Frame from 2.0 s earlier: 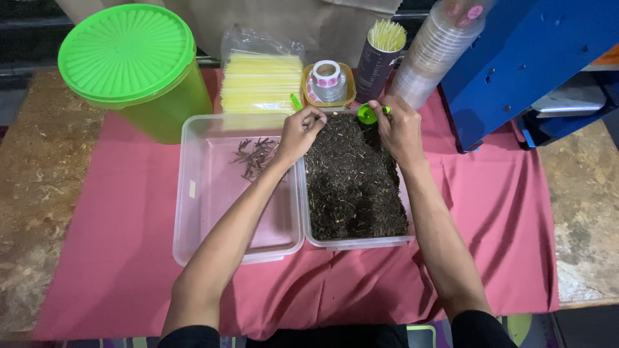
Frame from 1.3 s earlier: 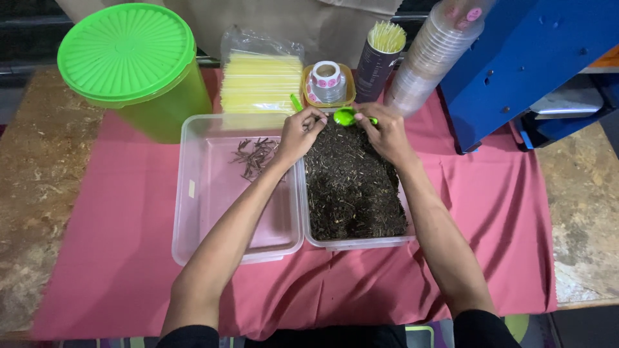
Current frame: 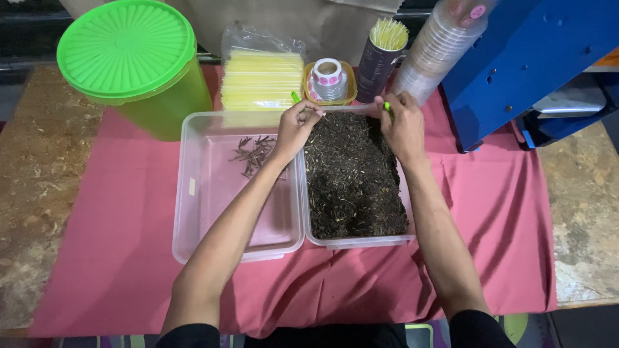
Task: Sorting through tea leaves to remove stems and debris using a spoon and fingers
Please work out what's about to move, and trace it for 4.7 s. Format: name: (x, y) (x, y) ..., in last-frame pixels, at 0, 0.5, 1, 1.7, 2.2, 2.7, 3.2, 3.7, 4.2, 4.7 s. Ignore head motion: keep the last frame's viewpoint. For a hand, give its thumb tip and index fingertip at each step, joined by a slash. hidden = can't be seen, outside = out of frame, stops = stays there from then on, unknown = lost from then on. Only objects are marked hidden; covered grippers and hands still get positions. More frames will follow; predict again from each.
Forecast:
green plastic spoon: (386, 106) (374, 118) (355, 127) (351, 125) (356, 120) (362, 115) (359, 113) (356, 117) (351, 119) (352, 122)
left hand: (321, 112)/(324, 108) (322, 112)/(324, 108) (324, 117)/(327, 113) (328, 121)/(334, 114) (329, 124)/(334, 116) (328, 121)/(333, 113) (330, 118)/(330, 109) (329, 122)/(329, 114) (327, 128)/(329, 115) (330, 132)/(339, 125)
right hand: (377, 99)/(382, 104) (358, 115)/(357, 118) (354, 114)/(358, 119) (356, 110)/(357, 124) (360, 101)/(357, 115) (380, 94)/(372, 108) (373, 97)/(368, 109) (363, 101)/(364, 111) (361, 106)/(362, 113) (355, 112)/(358, 117)

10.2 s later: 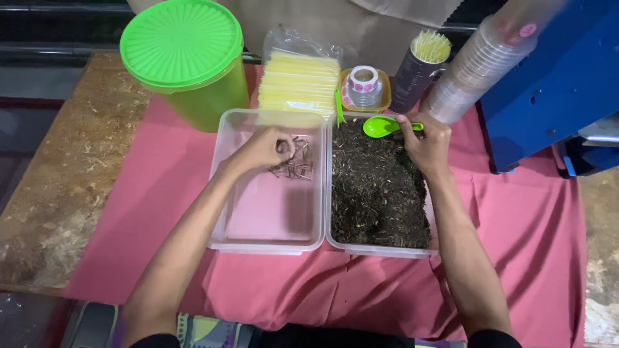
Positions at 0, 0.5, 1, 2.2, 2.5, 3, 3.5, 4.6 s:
green plastic spoon: (388, 126) (408, 119) (406, 110) (401, 125) (400, 123) (392, 123) (415, 134) (393, 133)
left hand: (291, 160)/(293, 155) (325, 140)/(322, 137) (333, 136)/(328, 133) (347, 132)/(342, 134) (354, 131)/(350, 131) (354, 136)/(361, 132) stops
right hand: (398, 115)/(402, 123) (428, 99)/(423, 116) (427, 91)/(416, 104) (396, 105)/(402, 116) (398, 107)/(402, 120) (394, 105)/(398, 120) (409, 100)/(426, 122) (388, 102)/(403, 124)

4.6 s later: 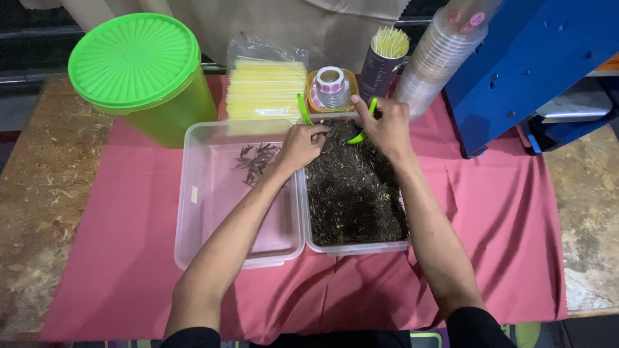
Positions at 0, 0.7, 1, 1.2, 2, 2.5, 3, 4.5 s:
green plastic spoon: (362, 131) (339, 228) (333, 211) (338, 194) (362, 145) (379, 127) (396, 151) (359, 121)
right hand: (353, 102)/(370, 121) (340, 236)/(336, 235) (325, 209)/(323, 213) (327, 190)/(328, 193) (353, 127)/(357, 135) (382, 101)/(372, 103) (392, 132)/(397, 134) (365, 113)/(354, 117)

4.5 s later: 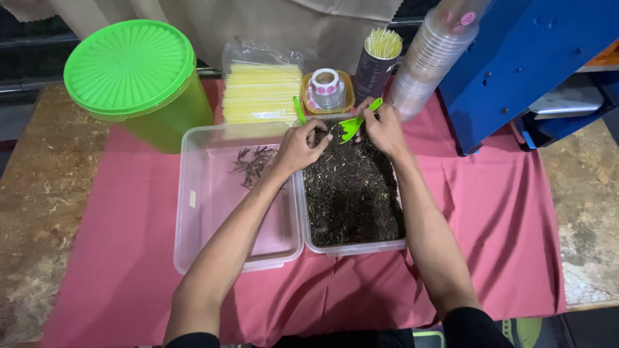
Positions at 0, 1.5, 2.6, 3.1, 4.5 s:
green plastic spoon: (356, 122) (349, 128) (352, 145) (349, 136) (362, 130)
left hand: (329, 141)/(327, 132) (332, 141)/(335, 130) (318, 140)/(328, 135) (323, 143)/(329, 138) (321, 125)/(322, 130)
right hand: (361, 113)/(350, 118) (358, 120)/(347, 121) (360, 125)/(357, 140) (360, 117)/(358, 130) (363, 120)/(353, 127)

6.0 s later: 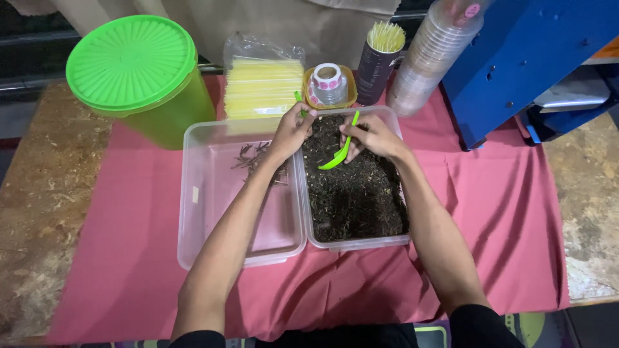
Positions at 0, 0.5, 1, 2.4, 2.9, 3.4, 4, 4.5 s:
green plastic spoon: (342, 150) (347, 139) (347, 140) (359, 116) (358, 112) (356, 104) (351, 101) (370, 116)
left hand: (314, 112)/(315, 115) (321, 116)/(320, 126) (323, 119)/(324, 127) (319, 115)/(316, 112) (320, 120)/(320, 115) (324, 124)/(324, 117) (323, 123)/(322, 116) (321, 118)/(320, 114)
right hand: (344, 130)/(340, 139) (343, 124)/(342, 132) (349, 129)/(345, 138) (367, 104)/(362, 107) (369, 101)/(362, 105) (367, 100)/(358, 97) (363, 101)/(355, 93) (385, 94)/(385, 105)

